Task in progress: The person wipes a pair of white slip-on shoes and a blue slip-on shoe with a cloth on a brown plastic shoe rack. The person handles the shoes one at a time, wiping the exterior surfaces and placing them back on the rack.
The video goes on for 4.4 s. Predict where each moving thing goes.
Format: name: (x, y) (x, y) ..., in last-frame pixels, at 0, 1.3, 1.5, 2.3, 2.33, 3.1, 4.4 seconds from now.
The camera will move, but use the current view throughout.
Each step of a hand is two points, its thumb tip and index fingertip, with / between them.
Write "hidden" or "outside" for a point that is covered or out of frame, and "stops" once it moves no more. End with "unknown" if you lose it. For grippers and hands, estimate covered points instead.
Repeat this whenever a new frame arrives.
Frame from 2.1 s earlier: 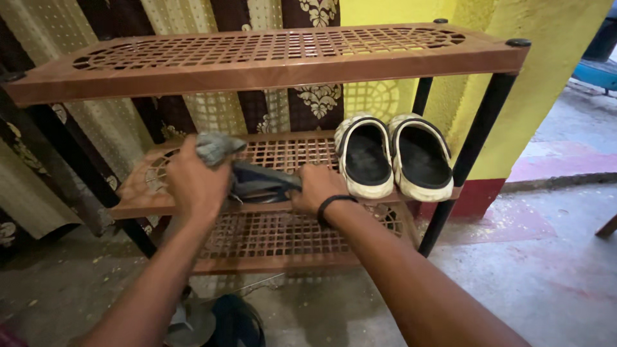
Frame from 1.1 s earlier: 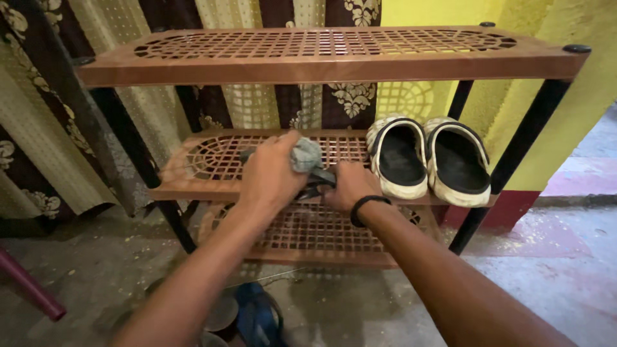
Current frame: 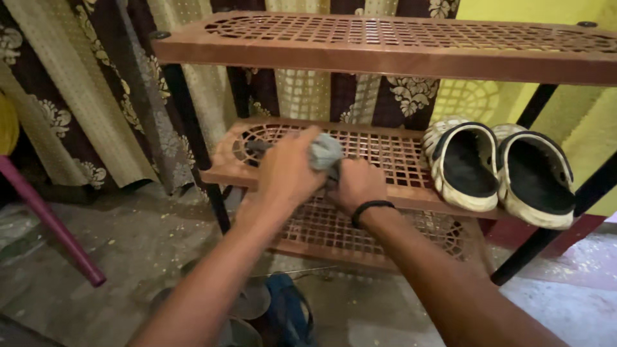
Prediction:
grey cloth: (325, 151) (261, 141) (301, 142) (316, 148) (317, 148) (247, 141) (327, 157)
blue flip-flop with dark straps: (326, 172) (295, 176) (316, 175) (328, 170) (327, 170) (293, 172) (272, 162)
left hand: (327, 159)/(317, 138) (264, 154)/(248, 134) (308, 156)/(295, 137) (317, 162)/(307, 134) (318, 163)/(307, 135) (259, 144)/(236, 134) (328, 172)/(313, 138)

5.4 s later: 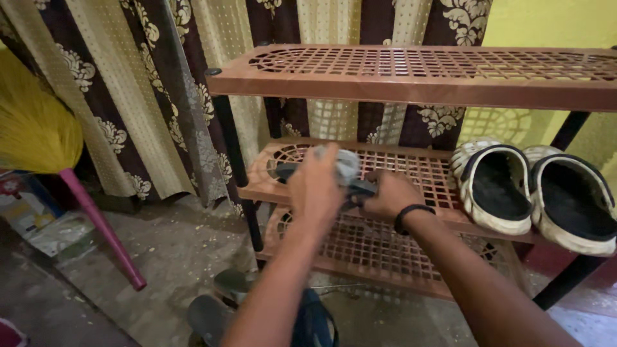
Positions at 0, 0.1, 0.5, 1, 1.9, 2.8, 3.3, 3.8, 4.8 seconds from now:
grey cloth: (344, 166) (314, 163) (360, 170) (316, 163) (324, 163) (360, 177) (337, 172) (363, 172) (318, 164)
blue flip-flop with dark straps: (349, 187) (334, 191) (296, 178) (336, 192) (343, 190) (299, 178) (348, 193) (307, 179) (337, 192)
left hand: (338, 178)/(332, 151) (318, 179)/(308, 150) (350, 185)/(349, 156) (324, 181)/(308, 155) (328, 177)/(309, 150) (351, 191)/(347, 153) (337, 194)/(324, 158) (359, 188)/(347, 160) (319, 184)/(302, 151)
right hand: (359, 204)/(370, 185) (358, 203)/(370, 183) (358, 206)/(373, 188) (357, 206)/(370, 192) (358, 204)/(373, 186) (361, 207)/(371, 186) (358, 207)/(368, 193) (365, 202)/(375, 191) (359, 202)/(375, 197)

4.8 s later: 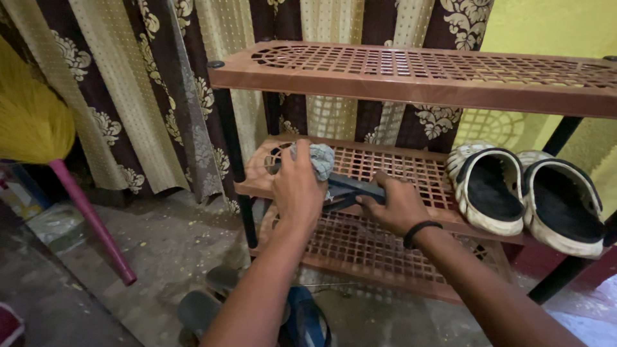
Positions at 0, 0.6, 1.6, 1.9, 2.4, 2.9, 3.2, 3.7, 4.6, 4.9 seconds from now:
grey cloth: (321, 160) (321, 160) (382, 183) (369, 176) (375, 175) (345, 157) (360, 167) (344, 163) (364, 171) (332, 156)
blue flip-flop with dark straps: (338, 189) (339, 189) (315, 176) (311, 170) (314, 170) (349, 184) (312, 163) (349, 185) (311, 164) (347, 184)
left hand: (320, 181)/(306, 146) (321, 182)/(306, 146) (371, 198)/(375, 162) (359, 197)/(359, 157) (369, 191)/(363, 154) (345, 169)/(329, 148) (362, 182)/(350, 155) (341, 179)/(328, 154) (362, 185)/(351, 156) (334, 172)/(315, 148)
right hand: (360, 199)/(375, 195) (360, 199)/(376, 198) (366, 209)/(370, 196) (364, 207)/(376, 197) (366, 211)/(376, 199) (358, 209)/(378, 200) (365, 207)/(382, 202) (360, 206)/(375, 199) (366, 204)/(380, 195) (360, 205)/(375, 202)

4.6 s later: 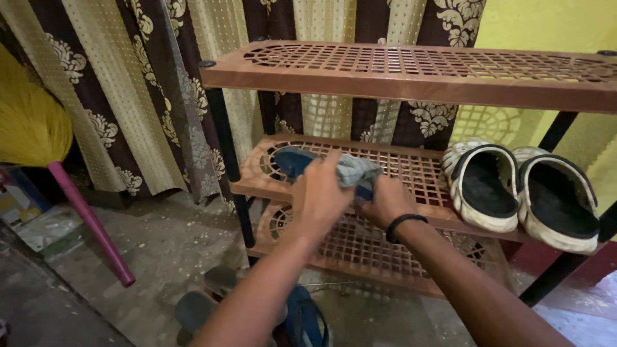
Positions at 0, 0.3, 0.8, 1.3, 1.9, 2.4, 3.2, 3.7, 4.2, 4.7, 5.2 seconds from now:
grey cloth: (354, 171) (321, 157) (355, 169) (323, 156) (326, 155) (362, 166) (366, 169) (328, 154) (351, 166) (345, 158) (329, 156)
blue flip-flop with dark straps: (302, 165) (338, 184) (303, 165) (340, 183) (338, 182) (300, 164) (302, 166) (341, 184) (353, 188) (352, 186) (337, 185)
left hand: (352, 185)/(340, 156) (323, 173)/(304, 149) (354, 182)/(343, 156) (327, 166)/(309, 149) (329, 168)/(314, 149) (355, 184)/(346, 165) (356, 183)/(349, 165) (329, 172)/(313, 153) (344, 182)/(334, 159) (339, 178)/(330, 162) (322, 172)/(314, 150)

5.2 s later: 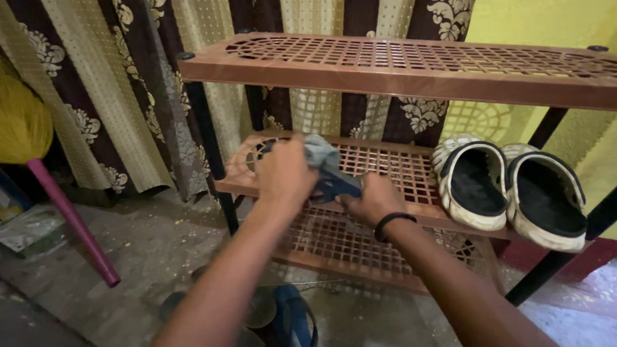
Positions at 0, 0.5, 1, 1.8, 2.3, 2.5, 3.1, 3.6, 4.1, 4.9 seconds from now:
grey cloth: (319, 151) (356, 162) (311, 146) (315, 146) (343, 157) (350, 161) (301, 151) (256, 139) (287, 154) (299, 174)
blue flip-flop with dark straps: (328, 181) (290, 161) (326, 181) (328, 180) (348, 183) (351, 186) (318, 182) (296, 165) (341, 188) (342, 193)
left hand: (312, 167)/(303, 144) (344, 181)/(338, 162) (309, 163)/(296, 142) (310, 161)/(300, 145) (341, 172)/(327, 159) (340, 175)/(333, 155) (300, 170)/(284, 145) (263, 150)/(244, 138) (299, 157)/(272, 142) (315, 169)/(286, 169)
right hand: (339, 202)/(359, 200) (345, 203)/(364, 196) (340, 201)/(360, 205) (341, 201)/(360, 200) (344, 202)/(364, 196) (344, 202)/(362, 197) (339, 199)/(352, 177) (331, 179)/(328, 162) (352, 185)/(348, 198) (329, 218)/(354, 178)

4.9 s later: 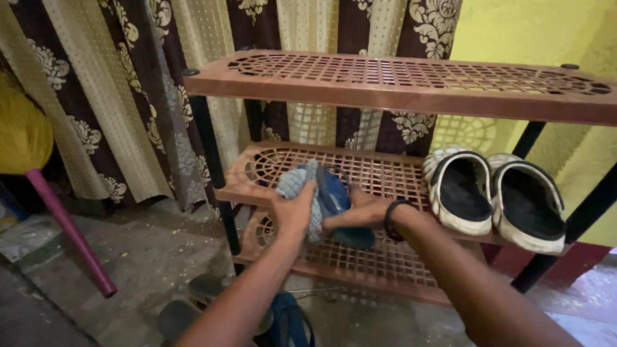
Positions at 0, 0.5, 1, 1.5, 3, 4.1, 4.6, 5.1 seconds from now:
grey cloth: (297, 185) (298, 171) (307, 161) (335, 170) (290, 152) (320, 149) (317, 159) (353, 166)
blue flip-flop with dark straps: (337, 202) (329, 182) (333, 179) (299, 168) (320, 183) (346, 189) (343, 185) (358, 186)
left hand: (312, 180)/(284, 180) (312, 171)/(288, 165) (323, 166)/(306, 158) (341, 187)/(329, 165) (303, 162)/(287, 145) (331, 163)/(317, 149) (324, 171)/(310, 156) (355, 177)/(347, 159)
right hand: (326, 226)/(349, 188) (346, 197)/(350, 193) (338, 199)/(343, 184) (344, 210)/(353, 191) (350, 207)/(351, 193) (370, 216)/(377, 197) (370, 210)/(374, 192) (368, 207)/(376, 193)

